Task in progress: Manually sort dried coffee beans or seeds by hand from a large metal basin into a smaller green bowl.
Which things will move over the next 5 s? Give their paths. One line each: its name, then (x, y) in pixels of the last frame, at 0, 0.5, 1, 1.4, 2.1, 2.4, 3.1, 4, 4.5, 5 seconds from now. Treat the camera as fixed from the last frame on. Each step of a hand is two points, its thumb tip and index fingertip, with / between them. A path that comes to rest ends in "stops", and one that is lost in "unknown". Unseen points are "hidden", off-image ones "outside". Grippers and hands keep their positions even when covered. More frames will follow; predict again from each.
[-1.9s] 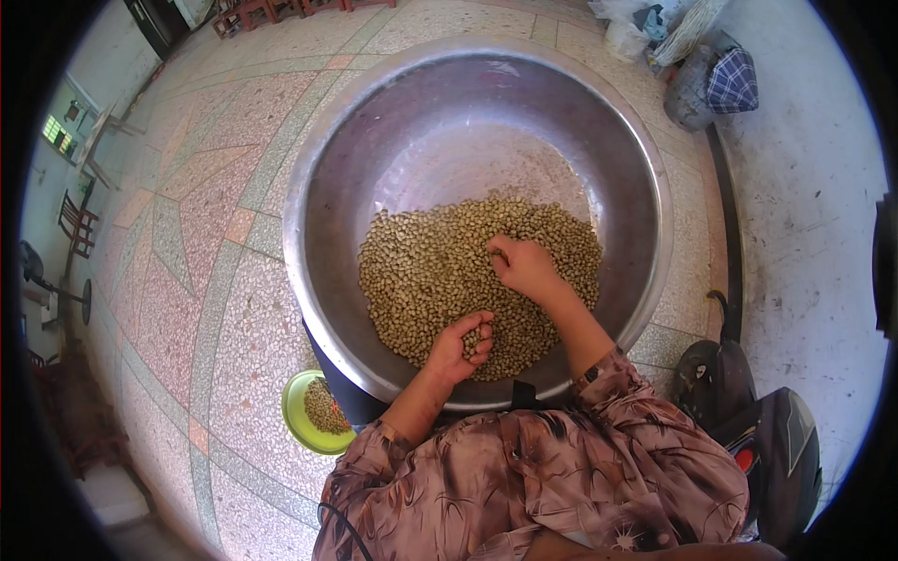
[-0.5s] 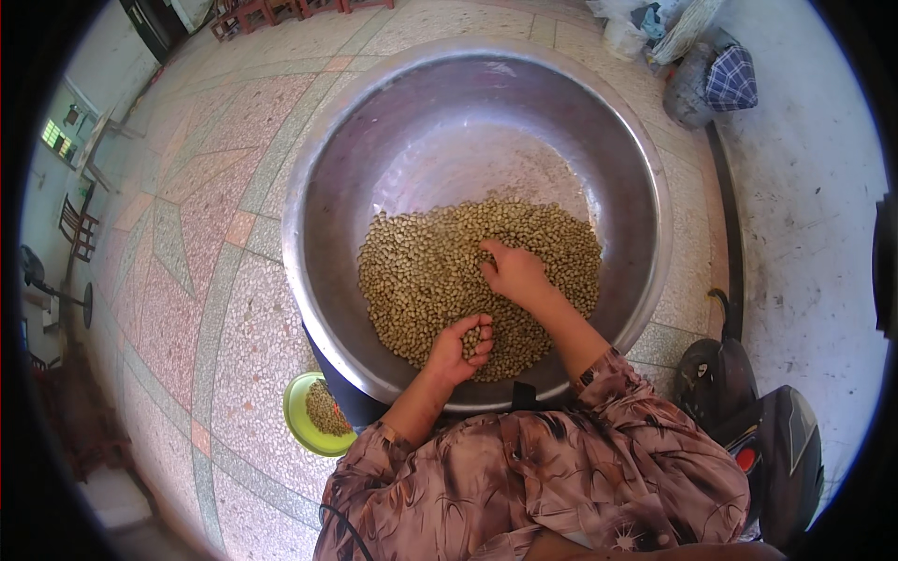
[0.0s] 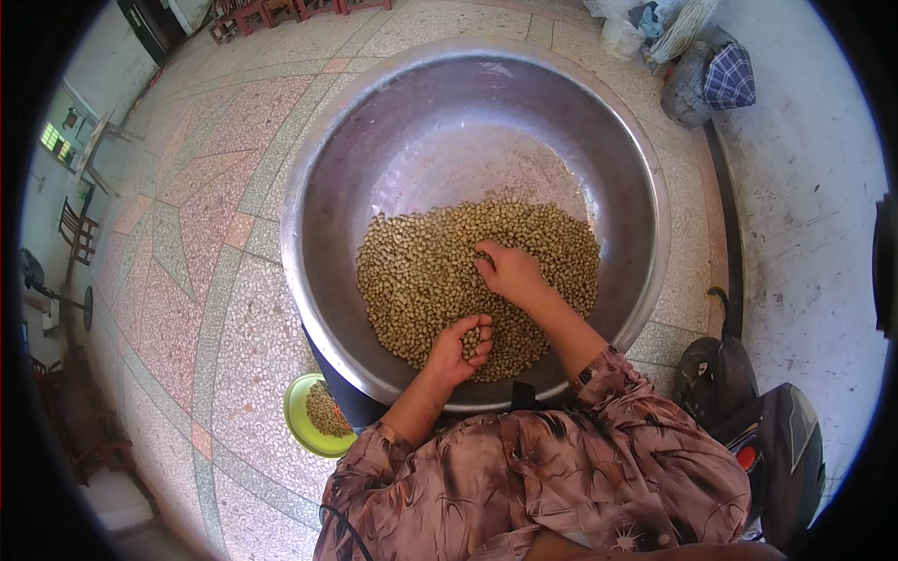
right hand: (482, 262)/(483, 248) (489, 256)/(492, 253) (490, 263)/(484, 246) (486, 263)/(480, 248) (487, 261)/(490, 260) (469, 312)/(466, 313) (476, 292)/(463, 285) (502, 234)/(503, 228) (498, 240)/(498, 231) (491, 235)/(494, 231)

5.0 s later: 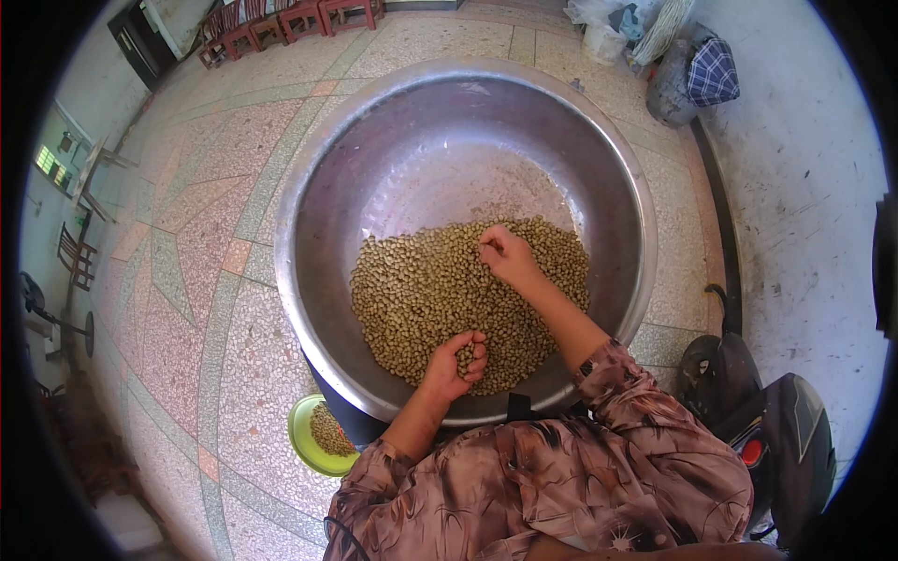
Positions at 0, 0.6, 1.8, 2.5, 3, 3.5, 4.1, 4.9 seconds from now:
handful of dried beans: (464, 359) (466, 359) (306, 376) hidden hidden hidden hidden hidden
left hand: (468, 334)/(479, 339) (468, 335)/(478, 340) (297, 358)/(308, 362) (287, 425)/(283, 424) (367, 309)/(357, 285) (411, 312)/(404, 293) (475, 339)/(478, 322) (477, 339)/(480, 326)
right hand: (478, 252)/(481, 247) (471, 261)/(469, 252) (468, 273)/(463, 274) (471, 253)/(466, 248) (486, 279)/(479, 269) (484, 267)/(474, 264) (498, 263)/(492, 252) (501, 268)/(499, 265)

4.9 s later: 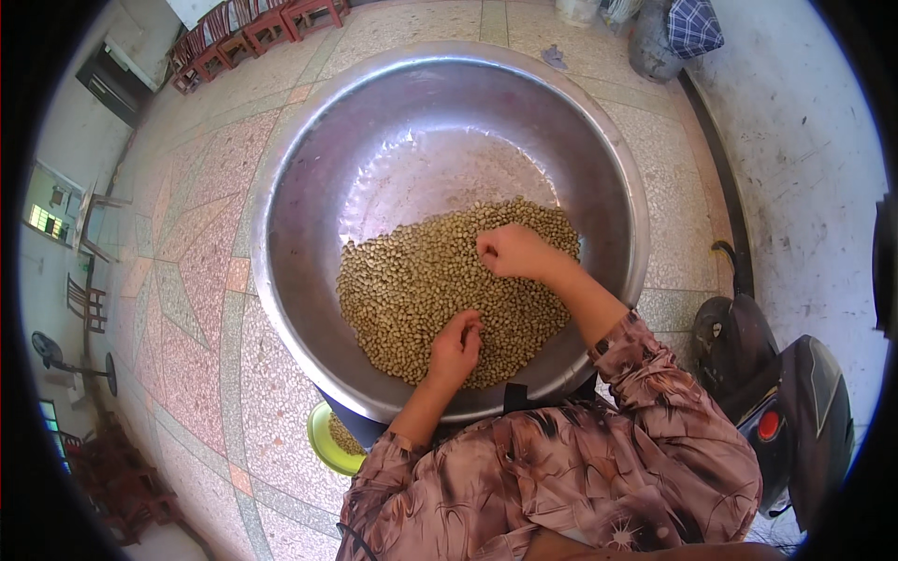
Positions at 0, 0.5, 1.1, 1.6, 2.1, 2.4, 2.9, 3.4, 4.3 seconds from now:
left hand: (474, 329)/(476, 316) (472, 329)/(476, 316) (473, 331)/(480, 319) (476, 330)/(481, 320) (444, 311)/(457, 316) (444, 311)/(456, 315) (452, 317)/(467, 321) (449, 312)/(465, 316) (459, 322)/(471, 330)
right hand: (489, 254)/(487, 251) (481, 271)/(481, 266) (458, 279)/(443, 267) (457, 279)/(451, 271) (470, 242)/(463, 235) (494, 235)/(489, 226) (473, 240)/(467, 232) (490, 227)/(489, 219) (472, 278)/(464, 263)

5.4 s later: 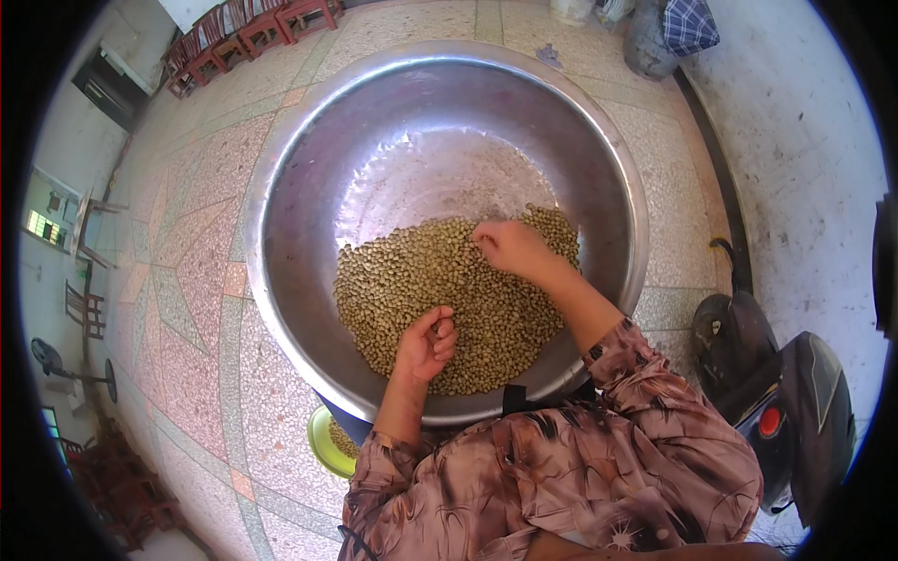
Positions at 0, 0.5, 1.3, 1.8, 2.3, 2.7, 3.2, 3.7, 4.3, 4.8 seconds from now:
handful of dried beans: hidden hidden hidden (438, 334) (435, 335) (439, 332) (437, 333) (441, 333) (446, 341) (450, 348)
left hand: (434, 309)/(447, 312) (435, 309)/(448, 312) (436, 309)/(449, 311) (431, 309)/(442, 315) (437, 312)/(449, 311) (439, 313)/(449, 306) (439, 315)/(447, 306) (443, 316)/(453, 308) (444, 322)/(457, 319) (460, 324)/(474, 322)
right hand: (485, 241)/(479, 239) (496, 231)/(494, 234) (461, 283)/(452, 269) (442, 312)/(439, 306) (497, 231)/(494, 232) (501, 238)/(491, 235) (520, 241)/(512, 241) (494, 225)/(483, 211) (463, 316)/(442, 313) (467, 252)/(459, 244)

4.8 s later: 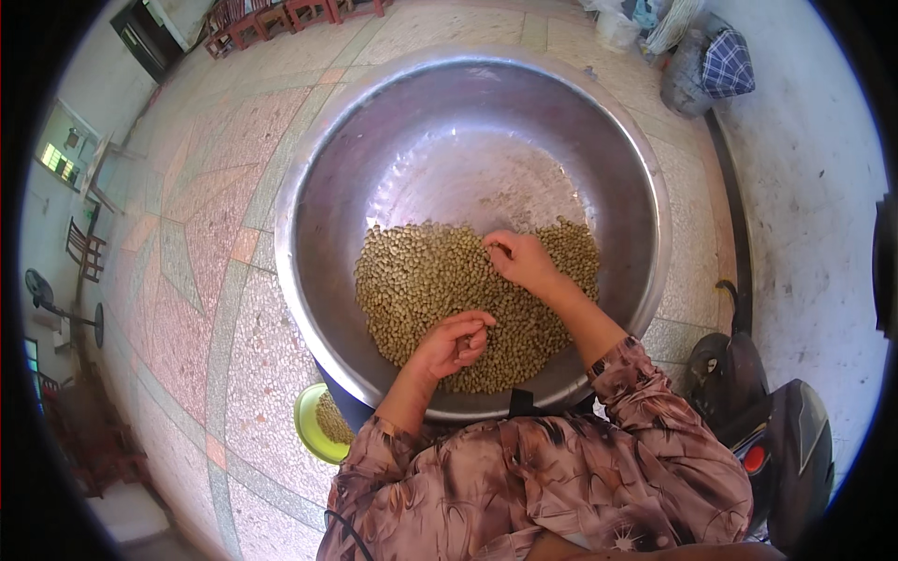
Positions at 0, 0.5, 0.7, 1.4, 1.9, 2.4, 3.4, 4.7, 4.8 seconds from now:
left hand: (477, 322)/(490, 322) (486, 329)/(499, 330) (486, 328)/(499, 329) (486, 326)/(498, 327) (468, 307)/(483, 319) (470, 310)/(482, 319) (502, 347)/(512, 348) (488, 333)/(499, 334) (484, 328)/(496, 327)
right hand: (493, 253)/(486, 244) (483, 272)/(477, 266) (479, 278)/(474, 266) (468, 282)/(472, 271) (466, 306)/(467, 302) (482, 321)/(481, 322) (477, 296)/(466, 287) (474, 291)/(476, 287) (476, 290)/(478, 287)

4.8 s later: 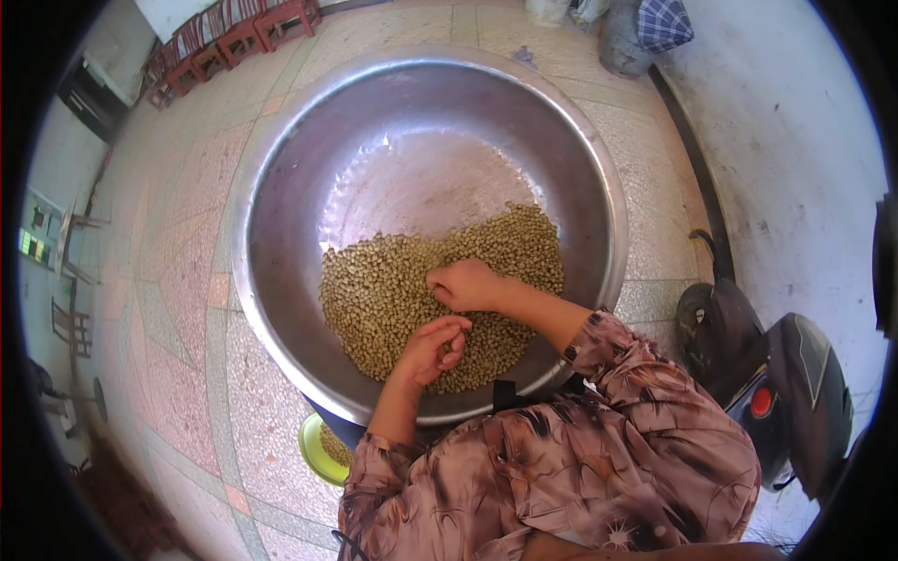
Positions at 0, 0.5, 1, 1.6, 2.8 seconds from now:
handful of dried beans: hidden (414, 339) (414, 342) (399, 358) (454, 369)
left hand: (455, 327)/(467, 324) (420, 314)/(430, 310) (414, 320)/(422, 315) (393, 336)/(401, 328) (449, 351)/(463, 351)
right hand: (441, 291)/(443, 288) (439, 296)/(441, 289) (445, 312)/(439, 305) (502, 356)/(482, 362) (446, 297)/(439, 295)

